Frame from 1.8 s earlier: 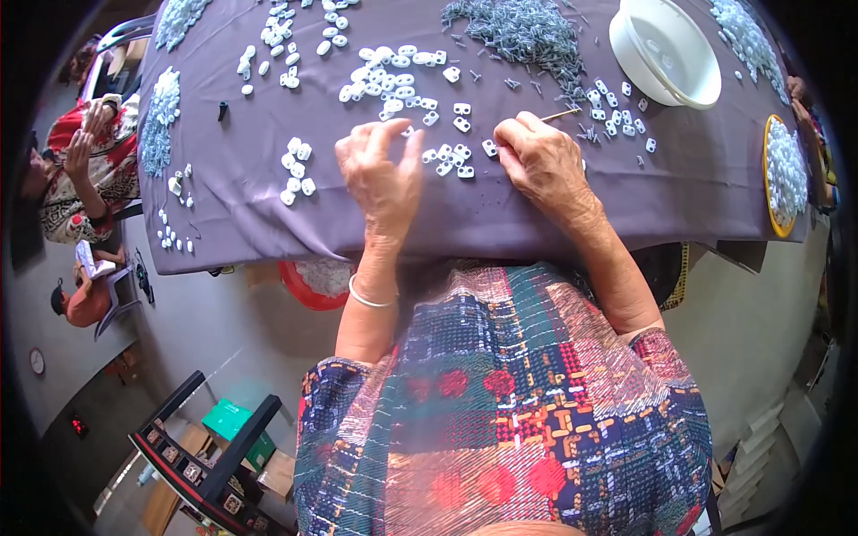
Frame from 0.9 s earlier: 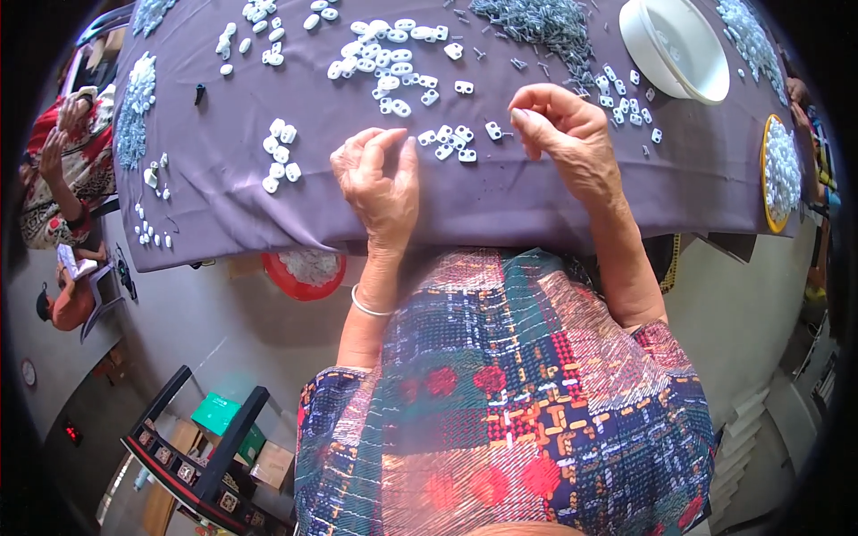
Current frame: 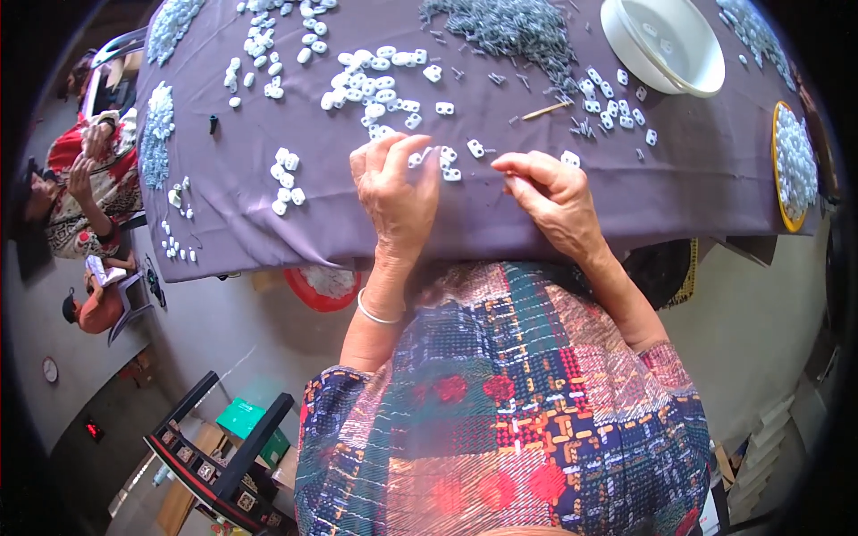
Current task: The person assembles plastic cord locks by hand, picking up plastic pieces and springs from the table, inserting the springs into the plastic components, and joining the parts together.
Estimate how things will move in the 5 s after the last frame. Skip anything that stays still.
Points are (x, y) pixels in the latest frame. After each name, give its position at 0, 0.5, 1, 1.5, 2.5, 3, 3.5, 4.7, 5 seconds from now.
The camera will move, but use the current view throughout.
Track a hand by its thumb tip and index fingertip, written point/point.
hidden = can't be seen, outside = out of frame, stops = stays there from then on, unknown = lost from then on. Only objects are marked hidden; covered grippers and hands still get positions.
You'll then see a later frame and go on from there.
small white plastic plunger: (498, 171) (499, 152) (494, 148) (493, 150) (494, 152) (492, 148) (462, 180) (465, 174) (466, 172)
small metal spring: hidden hidden hidden hidden (467, 115) (465, 126) (456, 183) (464, 181) (464, 179)
left hand: (433, 155)/(426, 143) (408, 95)/(397, 85) (417, 121)/(410, 115) (396, 150)/(387, 144) (445, 113)/(441, 101) (461, 136)/(458, 129) (442, 192)/(439, 185) (457, 191)/(456, 185) (457, 184)/(451, 177)
right hand: (508, 179)/(499, 158) (500, 156)/(498, 144) (496, 153)/(495, 145) (498, 155)/(497, 146) (503, 158)/(499, 148) (501, 155)/(498, 145) (474, 182)/(466, 177) (474, 177)/(468, 177) (474, 173)/(468, 175)

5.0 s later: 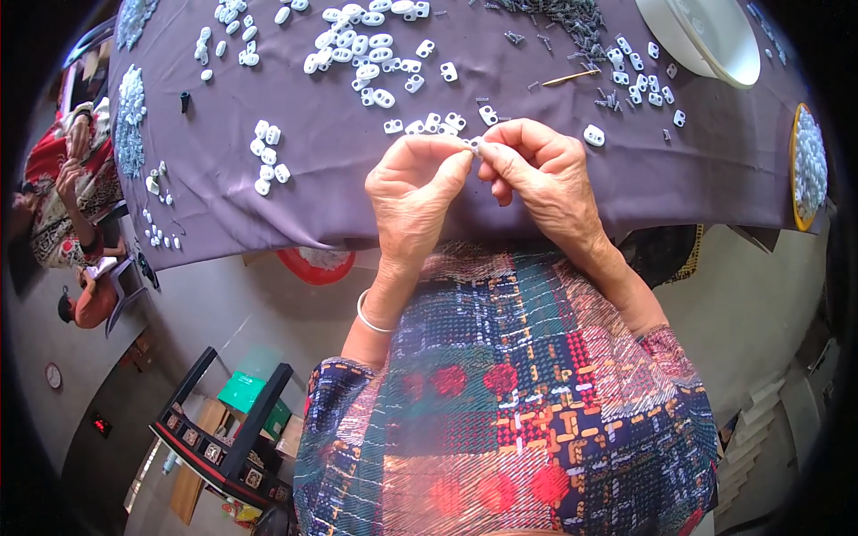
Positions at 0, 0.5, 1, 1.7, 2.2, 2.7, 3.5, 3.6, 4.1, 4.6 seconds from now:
left hand: (464, 156)/(457, 148) (457, 155)/(446, 142) (457, 155)/(446, 144) (457, 155)/(446, 144) (460, 156)/(449, 146) (465, 160)/(454, 149) (465, 156)/(454, 142) (468, 158)/(457, 143) (465, 151)/(456, 135) (474, 154)/(476, 147)

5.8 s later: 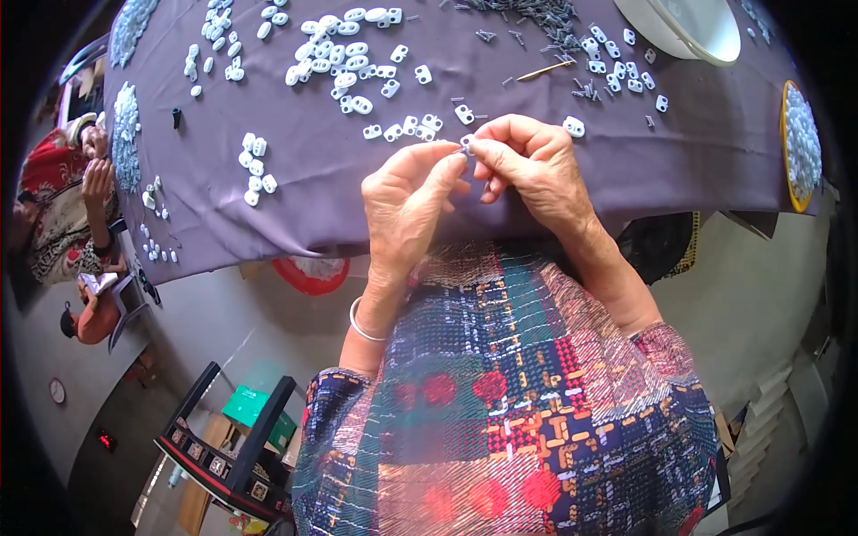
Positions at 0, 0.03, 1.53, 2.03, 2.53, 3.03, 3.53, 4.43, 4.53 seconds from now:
left hand: (455, 161)/(449, 149) (455, 160)/(451, 150) (427, 158)/(419, 150) (462, 155)/(453, 149) (455, 149)/(447, 147) (443, 150)/(440, 145) (463, 151)/(457, 147) (378, 104)/(368, 96) (359, 116)/(349, 104)

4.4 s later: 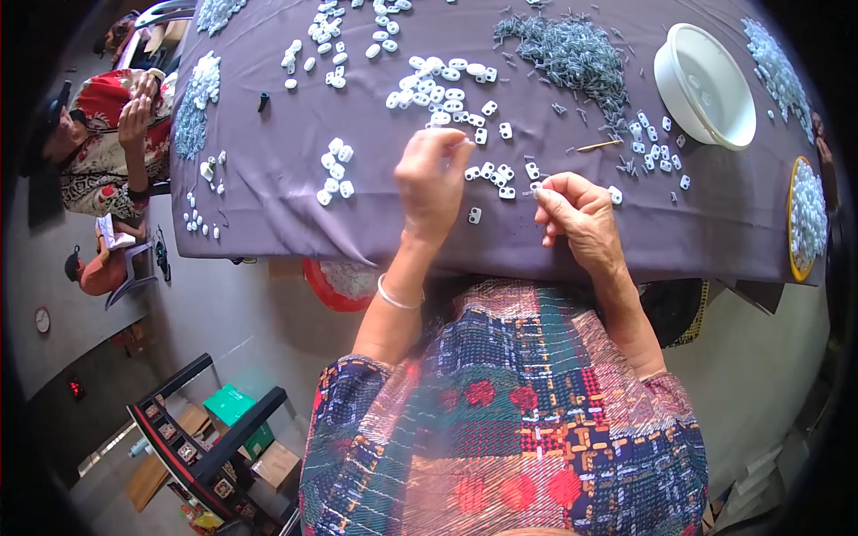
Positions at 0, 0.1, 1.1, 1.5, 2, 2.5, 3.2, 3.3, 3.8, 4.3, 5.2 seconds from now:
small white plastic plunger: (536, 188) (538, 188) (525, 202) (516, 210) (514, 214) (507, 219) (505, 221) (505, 222) (501, 213) hidden hidden
small metal spring: (528, 194) (529, 194) (515, 211) (508, 217) (506, 221) hidden hidden hidden hidden hidden hidden
white oval cord lock housing: (445, 139) (444, 138) (496, 219) (497, 222) (499, 225) (502, 227) (501, 226) (501, 226) (498, 214) (511, 220) (394, 175)
left hand: (465, 145)/(459, 136) (449, 151)/(441, 138) (481, 219)/(485, 203) unknown
right hand: (539, 191)/(536, 194) (541, 191)/(537, 195) (532, 206)/(528, 209) (521, 213)/(520, 216) (520, 217)/(519, 219) (515, 223)/(513, 225) (512, 225)/(510, 228) (512, 225)/(510, 229) (507, 217)/(505, 216) (510, 231)/(517, 206) (515, 235)/(519, 226)

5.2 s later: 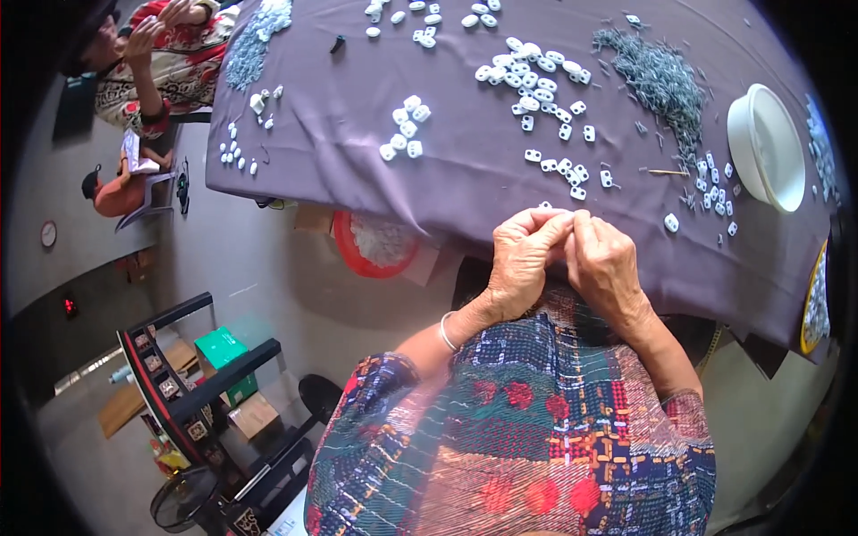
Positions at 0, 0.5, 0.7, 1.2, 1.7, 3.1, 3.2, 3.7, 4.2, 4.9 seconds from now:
white oval cord lock housing: (473, 146) (414, 114) (440, 115) (408, 148) stops
small metal spring: hidden hidden hidden hidden hidden (620, 157) (621, 156) (623, 152) (623, 156) (601, 166)
left hand: (562, 217)/(567, 213) (431, 106)/(424, 97) (449, 109)/(439, 98) (391, 106)/(382, 93) (554, 134)/(549, 124) (501, 113)/(495, 98) (501, 113)/(496, 100) (501, 110)/(498, 102) (503, 111)/(497, 102) (590, 167)/(589, 163)
right hand: (572, 236)/(578, 228) (577, 204)/(581, 168) (579, 202)/(579, 176) (588, 197)/(591, 180) (616, 183)/(619, 167) (637, 161)/(637, 149) (627, 156)/(627, 146) (628, 144)/(630, 138) (629, 144)/(627, 132) (607, 167)/(611, 149)

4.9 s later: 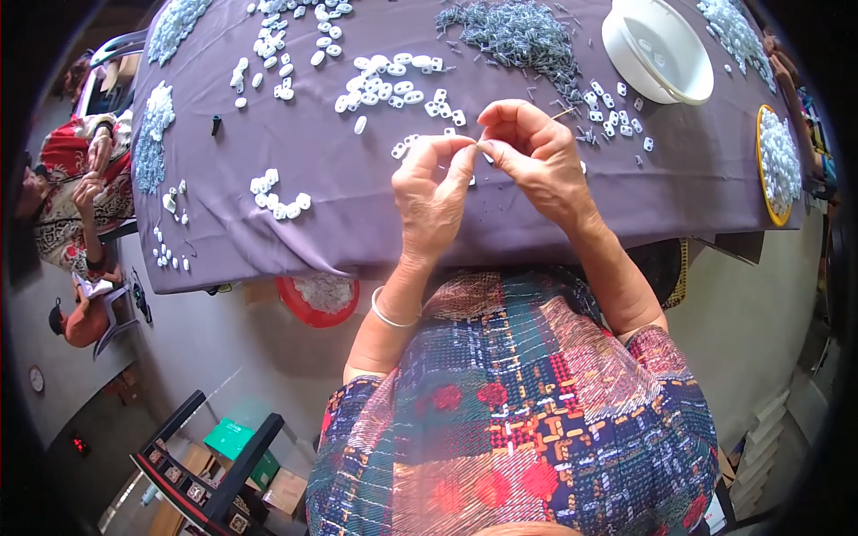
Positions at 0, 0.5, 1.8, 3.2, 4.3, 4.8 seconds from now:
small white plastic plunger: (437, 209) (437, 209) (437, 209) (438, 199) (447, 207) (474, 243)
left hand: (468, 150)/(467, 146) (458, 153)/(457, 152) (406, 213)/(396, 205) (438, 205)/(435, 184) (447, 215)/(438, 202) (475, 246)/(469, 230)
right hand: (484, 142)/(482, 123) (503, 119)/(495, 102) (501, 173)/(501, 167) (502, 180)/(501, 174) (486, 190)/(485, 184) (479, 231)/(471, 236)

